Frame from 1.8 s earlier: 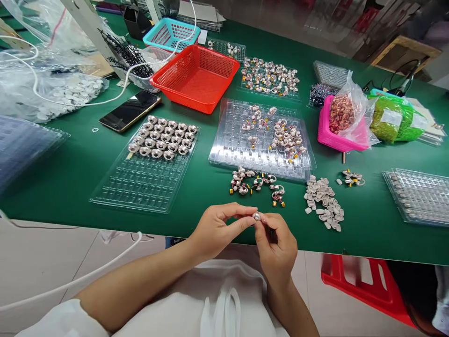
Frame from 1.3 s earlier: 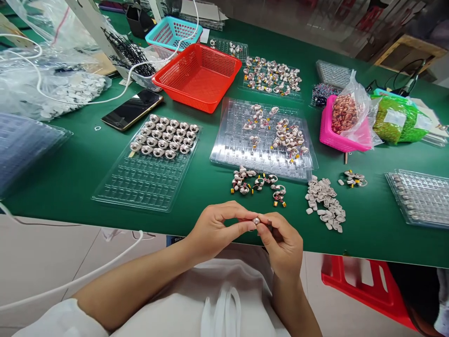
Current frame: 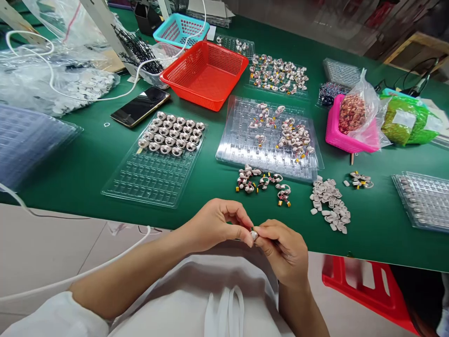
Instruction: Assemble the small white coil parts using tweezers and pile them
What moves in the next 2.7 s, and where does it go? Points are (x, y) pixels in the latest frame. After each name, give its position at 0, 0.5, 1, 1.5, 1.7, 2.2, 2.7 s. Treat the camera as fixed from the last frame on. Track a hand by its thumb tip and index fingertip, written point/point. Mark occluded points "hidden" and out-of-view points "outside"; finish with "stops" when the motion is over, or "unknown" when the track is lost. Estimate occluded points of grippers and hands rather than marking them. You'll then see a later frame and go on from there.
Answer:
white coil part: (254, 235) (261, 224) (261, 224) (259, 223) (256, 227) (249, 236) (258, 236)
metal tweezers: (278, 247) (279, 236) (279, 235) (276, 239) (273, 239) hidden hidden
left hand: (257, 243)/(250, 231) (259, 229)/(262, 226) (258, 227)/(264, 224) (255, 226)/(265, 227) (254, 228)/(261, 226) (252, 246)/(250, 234) (254, 247)/(259, 230)
right hand: (258, 237)/(254, 235) (263, 229)/(261, 223) (263, 228)/(261, 222) (261, 230)/(258, 223) (260, 231)/(255, 225) (254, 239)/(250, 240) (266, 236)/(260, 228)

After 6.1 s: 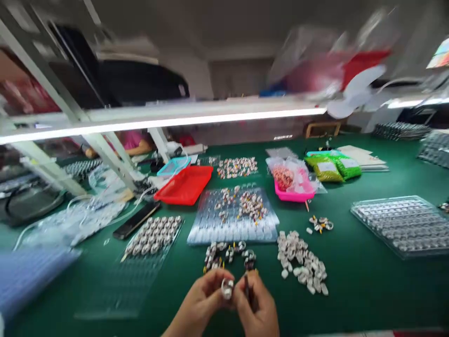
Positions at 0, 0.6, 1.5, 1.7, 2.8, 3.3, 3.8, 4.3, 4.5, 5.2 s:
white coil part: (227, 288) (203, 298) (198, 304) (200, 305) (208, 293) (208, 294) (205, 294) (203, 295) (201, 297) (194, 303)
metal tweezers: (247, 286) (226, 291) (214, 306) (217, 306) (217, 282) (218, 286) (218, 304) (218, 305) hidden hidden
left hand: (232, 290)/(231, 288) (208, 293)/(213, 293) (203, 300)/(206, 300) (205, 301)/(205, 299) (202, 298)/(210, 297) (203, 299)/(210, 297) (202, 300)/(208, 296) (200, 295)/(206, 291) (198, 296)/(205, 294) (197, 299)/(202, 295)
right hand: (237, 286)/(235, 302) (218, 299)/(217, 307) (209, 308)/(198, 306) (210, 309)/(201, 312) (204, 290)/(209, 296) (207, 295)/(208, 301) (207, 303)/(200, 302) (208, 305)/(202, 303) (208, 311)/(196, 309) (211, 308)/(205, 298)

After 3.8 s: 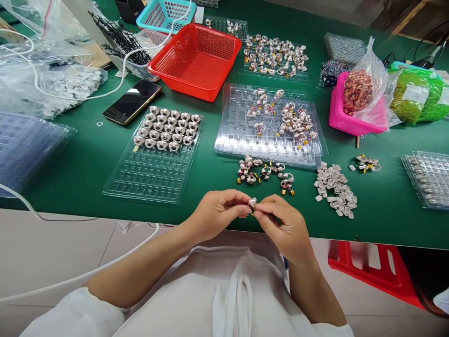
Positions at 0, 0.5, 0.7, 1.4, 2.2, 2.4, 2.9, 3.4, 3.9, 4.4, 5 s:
white coil part: (253, 204) (252, 205) (250, 207) (250, 214) (246, 205) (247, 204) (256, 205) (258, 207) (259, 213) (258, 217) (263, 217)
metal tweezers: (272, 217) (272, 218) hidden hidden (302, 212) (302, 216) (281, 208) (276, 206) (279, 206) (278, 210) (284, 214)
left hand: (250, 208)/(253, 205) (254, 207)/(251, 201) (252, 208)/(252, 204) (255, 213)/(256, 208) (253, 202)/(249, 201) (254, 202)/(250, 201) (265, 204)/(261, 197) (262, 207)/(266, 198) (259, 211)/(269, 205) (253, 216)/(268, 210) (253, 216)/(275, 209)
right hand: (258, 213)/(251, 211) (257, 213)/(253, 212) (257, 217)/(248, 216) (264, 218)/(261, 211) (303, 206)/(282, 202) (302, 212)/(281, 204) (265, 209)/(261, 206) (260, 206)/(260, 209) (259, 210)/(266, 211) (258, 214)/(267, 215) (264, 216)/(266, 206)

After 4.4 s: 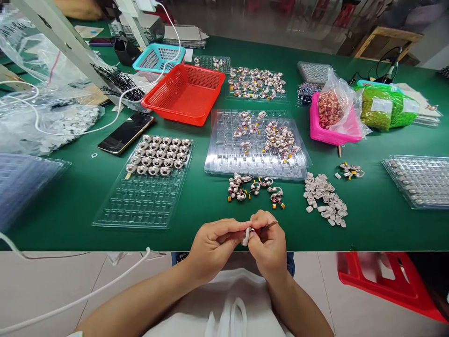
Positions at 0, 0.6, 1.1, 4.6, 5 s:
white coil part: (247, 236) (251, 235) (257, 230) hidden hidden
metal tweezers: (267, 227) (271, 230) (279, 240) hidden hidden
right hand: (249, 233)/(256, 233) (253, 234)/(253, 224) (259, 237)/(261, 238) unknown

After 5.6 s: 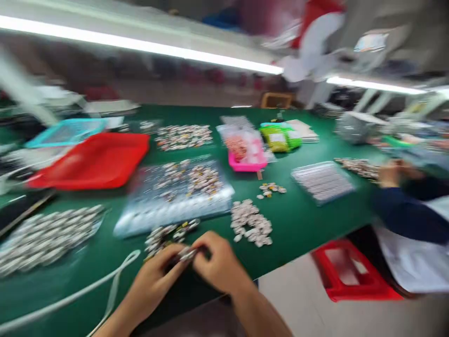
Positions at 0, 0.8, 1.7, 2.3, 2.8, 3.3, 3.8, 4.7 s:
metal tweezers: hidden (170, 260) (178, 257) (183, 258) (168, 272) (175, 259) (167, 289) (175, 269)
white coil part: (187, 254) (158, 276) (165, 265) (163, 278) (150, 288) (152, 279) (148, 286) (155, 280)
white coil part: hidden (163, 272) (166, 266) (175, 264) (171, 261) stops
left hand: (188, 265)/(189, 261) (146, 282)/(155, 274) (149, 272)/(152, 269) (147, 284)/(160, 265) (145, 282)/(154, 272) (144, 285)/(148, 277) (144, 287)/(154, 279) (146, 281)/(153, 274)
right hand: (190, 260)/(187, 257) (158, 272)/(165, 271) (169, 264)/(173, 265) (168, 270)/(172, 269) (154, 288)/(153, 285) (160, 275)/(165, 275) (153, 290)/(145, 292) (160, 281)/(162, 280)

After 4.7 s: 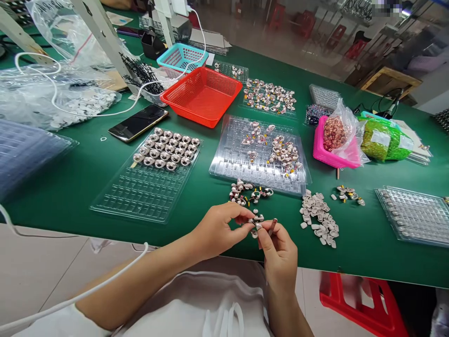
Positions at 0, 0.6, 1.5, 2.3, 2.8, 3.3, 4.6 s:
metal tweezers: (272, 227) (272, 243) (271, 244) (271, 248) (268, 249) hidden hidden
white coil part: (255, 227) (255, 227) (256, 226) (253, 232) (250, 231) (245, 250) (249, 259)
left hand: (251, 224)/(255, 222) (250, 224)/(261, 222) (254, 228)/(261, 223) (254, 236)/(256, 231) (250, 234)/(257, 232) (249, 260)/(248, 241) (256, 253)/(252, 248)
right hand: (260, 230)/(257, 229) (261, 235)/(256, 228) (258, 234)/(258, 229) (257, 239)/(253, 234) (254, 238)/(250, 233) (250, 248)/(242, 250) (255, 250)/(244, 247)

